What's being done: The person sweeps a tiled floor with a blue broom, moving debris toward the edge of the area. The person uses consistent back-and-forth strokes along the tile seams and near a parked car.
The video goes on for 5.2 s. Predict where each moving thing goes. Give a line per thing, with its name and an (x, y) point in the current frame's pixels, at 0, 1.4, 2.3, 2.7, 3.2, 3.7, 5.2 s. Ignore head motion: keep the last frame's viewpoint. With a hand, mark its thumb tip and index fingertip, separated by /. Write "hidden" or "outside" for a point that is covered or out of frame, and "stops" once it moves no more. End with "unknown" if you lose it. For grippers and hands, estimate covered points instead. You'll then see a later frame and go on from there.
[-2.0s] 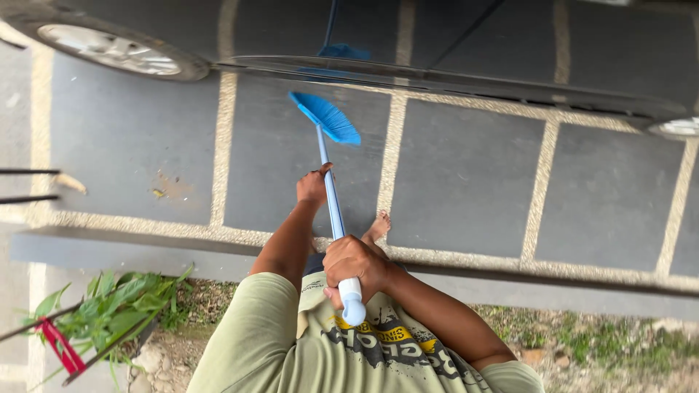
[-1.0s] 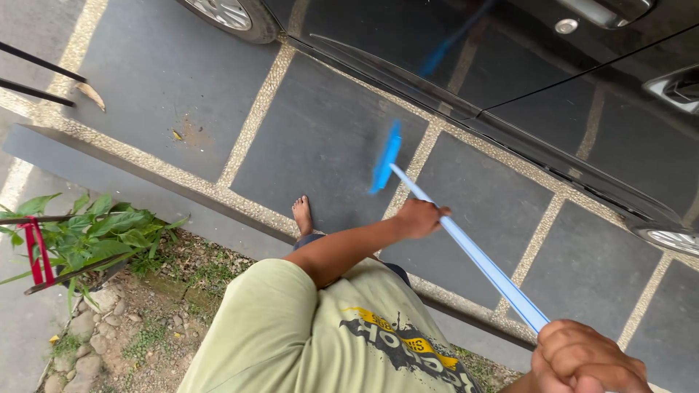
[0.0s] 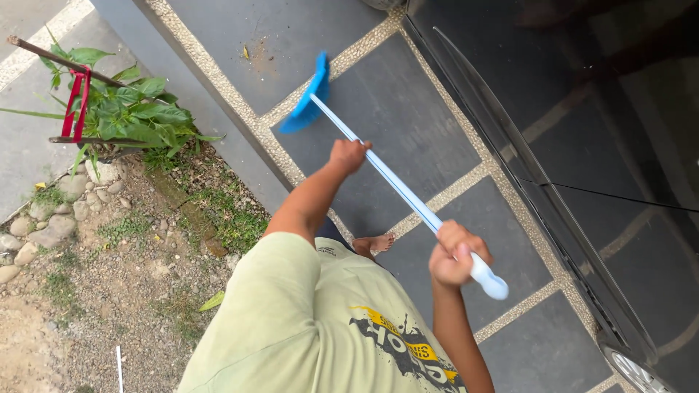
blue broom: (369, 155) (411, 189) (351, 118) (449, 204) (436, 207) (390, 166) (424, 169)
left hand: (363, 154)/(366, 148) (404, 193)/(407, 186) (342, 123)/(345, 116) (442, 212)/(448, 202) (433, 215)/(437, 208) (387, 174)/(389, 167) (416, 182)/(422, 173)
right hand: (461, 244)/(461, 256) (510, 278)/(505, 290) (460, 242)/(458, 248) (576, 361)/(601, 382) (530, 267)/(529, 283) (476, 232)/(475, 243) (551, 317)/(593, 349)

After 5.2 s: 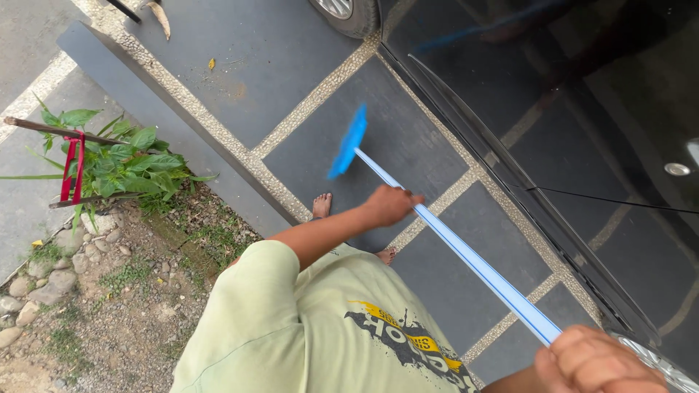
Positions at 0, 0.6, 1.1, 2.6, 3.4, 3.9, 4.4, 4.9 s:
blue broom: (421, 210) (409, 192) (351, 154) (384, 150) (223, 36) (240, 32) (304, 71) (236, 30)
left hand: (413, 213)/(417, 203) (406, 198)/(411, 190) (348, 156)/(352, 149) (394, 166)/(393, 157) (259, 76)/(253, 66) (277, 76)/(268, 66) (346, 123)/(349, 115) (279, 75)/(274, 67)
right hand: (551, 355)/(590, 382) (473, 262)/(478, 278) (417, 238)/(421, 245) (424, 171)/(428, 181) (230, 15)/(243, 36) (310, 54)/(333, 84) (235, 5)/(249, 38) outside/(225, 20)

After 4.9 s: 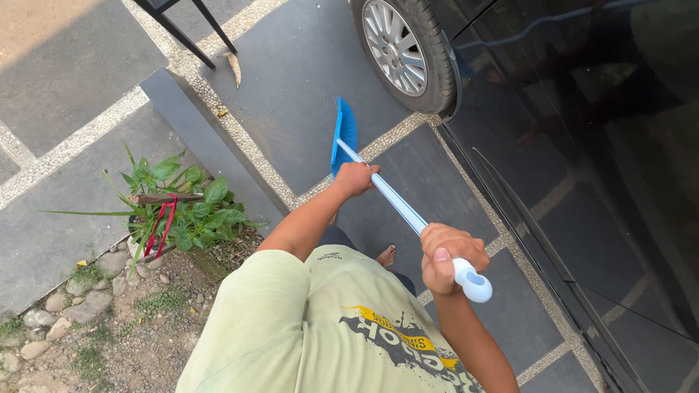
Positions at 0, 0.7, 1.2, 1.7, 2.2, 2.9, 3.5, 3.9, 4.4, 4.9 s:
blue broom: (377, 179) (499, 299) (502, 308) (451, 280) (463, 318) (478, 334) (485, 337) (442, 346) (491, 342) (471, 376)
left hand: (377, 183)/(373, 175) (473, 290)/(476, 277) (474, 275)/(488, 268) (426, 254)/(428, 244) (424, 289)/(418, 279) (460, 323)/(473, 317) (459, 329)/(471, 323) (424, 343)/(434, 339) (473, 323)/(482, 323) (456, 367)/(466, 361)
right hand: (438, 248)/(441, 257) outside outside outside outside outside outside outside outside outside

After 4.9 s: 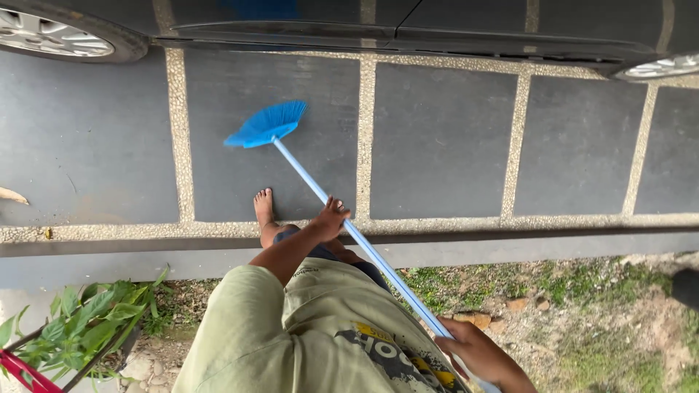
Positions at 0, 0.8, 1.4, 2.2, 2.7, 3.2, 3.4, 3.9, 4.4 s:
blue broom: (346, 224) (367, 195) (369, 213) (434, 225) (442, 199) (420, 220) (408, 212) (404, 197) (429, 187)
left hand: (346, 225)/(353, 211) (361, 195)/(369, 184) (368, 220)/(377, 209) (431, 234)/(433, 214) (433, 207)/(439, 190) (416, 229)/(424, 219) (407, 221)/(413, 209) (396, 196)/(403, 184) (413, 187)/(417, 176)
right hand: (440, 342)/(434, 332) (403, 305)/(400, 300) (417, 356)/(416, 329) (504, 334)/(493, 322) (486, 317)/(481, 302) (484, 352)/(474, 328) (465, 342)/(459, 322) (462, 300)/(454, 286) (507, 272)/(502, 265)

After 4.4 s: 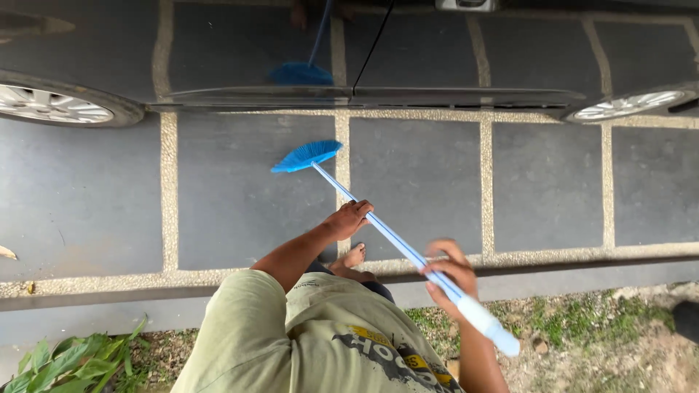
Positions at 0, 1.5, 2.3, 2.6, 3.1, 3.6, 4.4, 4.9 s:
blue broom: (370, 216) (360, 199) (351, 222) (391, 200) (419, 197) (465, 216) (448, 215) (338, 231)
left hand: (367, 220)/(369, 209) (368, 202)/(367, 194) (358, 229)/(356, 223) (395, 204)/(395, 200) (412, 198)/(410, 192) (438, 223)/(439, 213) (438, 215)/(440, 203) (324, 234)/(327, 220)
right hand: (425, 283)/(423, 278) (412, 299)/(418, 305) (442, 297)/(444, 309) (446, 303)/(445, 312) (480, 270)/(479, 271) (633, 320)/(620, 315) (608, 277)/(601, 282) (484, 243)/(486, 254)

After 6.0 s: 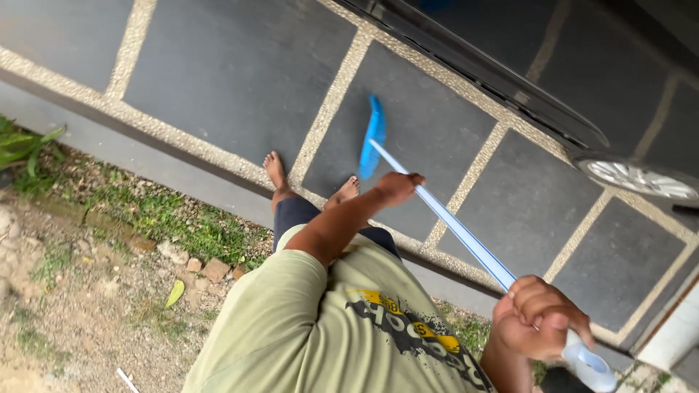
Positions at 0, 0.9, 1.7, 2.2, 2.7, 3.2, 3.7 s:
blue broom: (418, 189) (300, 140) (369, 172) (283, 132) (285, 135) (477, 223) (502, 232)
left hand: (412, 189)/(419, 182) (305, 142)/(315, 134) (382, 177)/(389, 164) (304, 142)/(309, 131) (292, 141)/(292, 131) (451, 212)/(458, 200) (473, 223)/(479, 215)
right hand: (556, 311)/(545, 315) (515, 268)/(501, 270) (488, 259)/(485, 264) (374, 204)/(378, 211) (429, 256)/(418, 265) outside (558, 360)/(544, 367)

